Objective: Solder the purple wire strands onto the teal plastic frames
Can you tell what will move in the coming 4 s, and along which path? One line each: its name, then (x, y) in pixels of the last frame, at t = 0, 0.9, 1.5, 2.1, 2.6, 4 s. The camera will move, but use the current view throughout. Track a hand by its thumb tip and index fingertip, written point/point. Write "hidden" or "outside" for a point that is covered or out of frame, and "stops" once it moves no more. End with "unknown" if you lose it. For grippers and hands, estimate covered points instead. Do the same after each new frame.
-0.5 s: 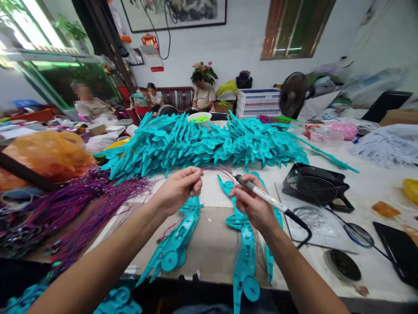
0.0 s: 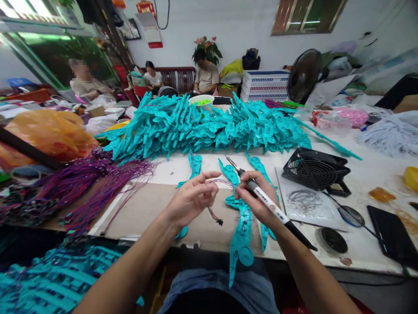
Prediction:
white soldering iron: (266, 201) (284, 224) (289, 267) (284, 274) (309, 269) (297, 281)
purple wire strand: (219, 183) (232, 186) (233, 191) stops
left hand: (215, 183)/(220, 176) (239, 210)/(235, 213) (240, 222)/(238, 226) (240, 222)/(238, 227) (240, 224)/(237, 228) (236, 229)/(233, 233)
right hand: (238, 187)/(242, 179) (267, 211)/(259, 201) (266, 246)/(259, 237) (262, 251)/(255, 240) (288, 242)/(282, 232) (271, 254)/(263, 244)

